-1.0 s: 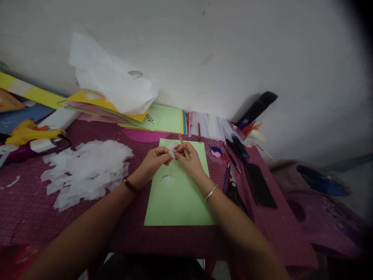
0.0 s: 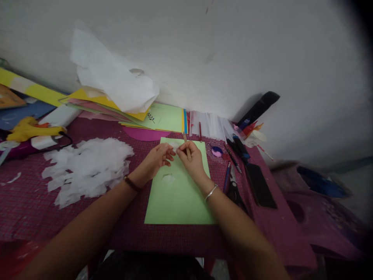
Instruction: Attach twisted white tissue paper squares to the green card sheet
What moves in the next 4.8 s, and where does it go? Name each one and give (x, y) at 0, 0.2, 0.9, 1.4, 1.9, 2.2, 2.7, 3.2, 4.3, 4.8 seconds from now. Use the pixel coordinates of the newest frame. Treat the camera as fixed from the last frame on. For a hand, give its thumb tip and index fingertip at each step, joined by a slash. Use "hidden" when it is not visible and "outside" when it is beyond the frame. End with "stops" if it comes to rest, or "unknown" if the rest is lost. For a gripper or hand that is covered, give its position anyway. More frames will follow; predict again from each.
thin wooden stick: (186, 145) (182, 146) (196, 143) (190, 149) (191, 146) (191, 146) (193, 146) (191, 147) (192, 147) (187, 147)
white tissue paper square: (174, 151) (173, 154) (164, 128) (167, 140) (171, 146) (176, 148) (176, 146) (176, 147) hidden hidden
white tissue paper square: (169, 178) (169, 178) (169, 178) (169, 178) (169, 178) (169, 178) (169, 178) (169, 178) (169, 178) (177, 155)
left hand: (171, 145)/(172, 150) (175, 149)/(172, 153) (167, 129)/(163, 130) (169, 143)/(165, 140) (171, 149)/(170, 150) (175, 150)/(174, 151) (175, 148)/(174, 148) (175, 145)/(173, 147) (171, 166)/(170, 166) (177, 155)/(171, 155)
right hand: (178, 151)/(181, 151) (175, 153)/(178, 155) (201, 136)/(190, 142) (190, 142)/(186, 148) (192, 140)/(188, 146) (193, 140)/(189, 145) (197, 138)/(192, 145) (191, 142)/(188, 148) (196, 139)/(192, 145) (190, 142)/(186, 147)

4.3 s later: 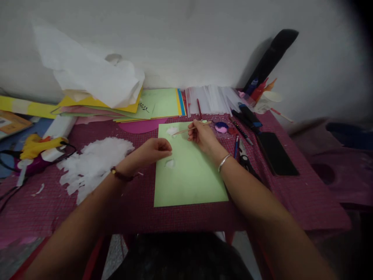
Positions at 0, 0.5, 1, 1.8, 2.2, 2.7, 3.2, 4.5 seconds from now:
thin wooden stick: (190, 129) (183, 130) (175, 136) (176, 131) (187, 126) (188, 129) (189, 128) (186, 130)
white tissue paper square: (170, 164) (173, 141) (161, 141) (170, 137) (148, 129) (157, 135) (167, 130) (169, 131)
left hand: (171, 153)/(170, 153) (173, 141)/(167, 142) (162, 139)/(156, 139) (174, 140)/(174, 138) (150, 128)/(149, 132) (159, 136)/(156, 139) (166, 135)/(166, 138) (168, 130)/(167, 133)
right hand: (193, 118)/(190, 127) (183, 123)/(181, 130) (174, 133)/(176, 137) (171, 141)/(176, 137) (188, 120)/(185, 123) (188, 127)/(190, 127) (189, 125)/(189, 126) (186, 127)/(183, 130)

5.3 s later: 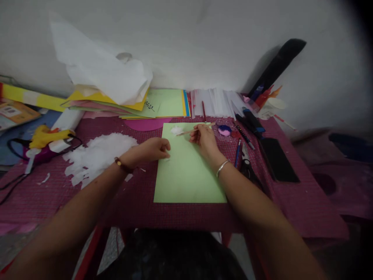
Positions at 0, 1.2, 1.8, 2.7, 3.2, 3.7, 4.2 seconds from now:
white tissue paper square: (167, 159) (164, 129) (177, 132) (176, 131) (174, 129) hidden hidden
left hand: (168, 155)/(167, 152) (167, 130)/(164, 130) (177, 133)/(175, 134) (175, 129)/(174, 132) (173, 128)/(172, 131) (126, 128)/(122, 127) (128, 161)/(133, 159)
right hand: (198, 124)/(196, 127) (198, 125)/(196, 127) (196, 123)/(194, 126) (194, 126)/(191, 129) (206, 123)/(204, 126) (197, 123)/(195, 128) (196, 124)/(194, 129)

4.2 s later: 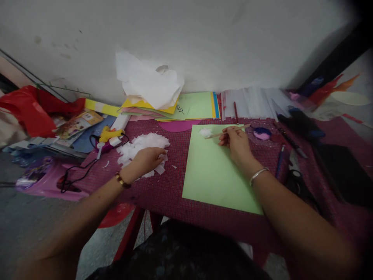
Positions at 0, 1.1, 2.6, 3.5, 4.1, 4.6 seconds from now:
thin wooden stick: (227, 132) (229, 131) (218, 130) (224, 130) stops
white tissue paper square: hidden (138, 140) (208, 136) (200, 132) (205, 134) (206, 133)
left hand: (162, 157)/(166, 156) (141, 141)/(137, 138) (210, 134)/(204, 138) (200, 134)/(197, 135) (202, 136)/(203, 137) (204, 134)/(203, 135)
right hand: (227, 126)/(224, 131) (229, 125)/(226, 130) (217, 130)/(219, 130) (222, 127)/(219, 129) (226, 127)/(223, 130) (221, 129)/(217, 132)

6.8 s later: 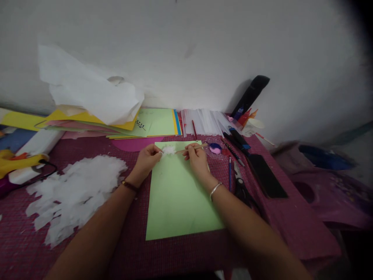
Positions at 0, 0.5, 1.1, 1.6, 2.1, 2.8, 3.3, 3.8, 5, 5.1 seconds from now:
thin wooden stick: (190, 149) (191, 147) (190, 148) (191, 149) (188, 148) (192, 147) (188, 149) (181, 159) (185, 153) (185, 153)
white tissue paper square: (162, 152) (172, 151) (168, 149) (168, 149) (167, 149) (172, 149) (171, 150) (168, 150) hidden hidden
left hand: (163, 154)/(160, 154) (171, 154)/(171, 155) (166, 149)/(165, 151) (166, 150)/(165, 152) (164, 151)/(164, 153) (171, 152)/(169, 154) (170, 153)/(169, 153) (164, 148)/(165, 151) (114, 183)/(114, 190) (112, 181)/(109, 189)
right hand: (189, 145)/(187, 149) (190, 144)/(187, 147) (189, 146)/(186, 148) (189, 146)/(187, 148) (187, 145)/(185, 147) (192, 144)/(189, 146) (187, 147)/(185, 149) (177, 158)/(172, 159) (182, 148)/(181, 154) (183, 148)/(181, 154)

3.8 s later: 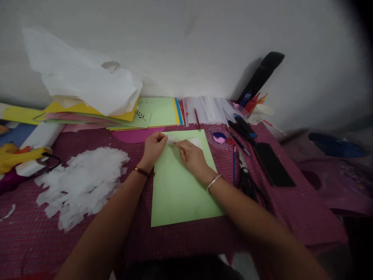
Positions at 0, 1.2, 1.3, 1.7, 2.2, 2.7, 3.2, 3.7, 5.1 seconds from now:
thin wooden stick: (183, 149) (187, 143) (187, 143) (188, 143) (177, 149) (184, 145) (186, 139) (189, 143) (187, 146)
white tissue paper square: hidden hidden hidden (125, 169) (164, 157) (171, 149) (170, 139) (161, 138) (171, 141)
left hand: (166, 138)/(166, 141) (117, 175)/(117, 181) (115, 173)/(112, 180) (119, 171)/(121, 174) (165, 157)/(160, 157) (172, 158)/(170, 141) (165, 140)/(160, 143) (161, 138)/(157, 139) (166, 144)/(168, 144)
right hand: (179, 149)/(174, 149) (184, 138)/(183, 145) (185, 138)/(183, 144) (186, 137)/(184, 143) (172, 152)/(174, 153) (174, 152)/(180, 150) (184, 139)/(181, 139) (187, 135)/(183, 143) (182, 141)/(179, 149)

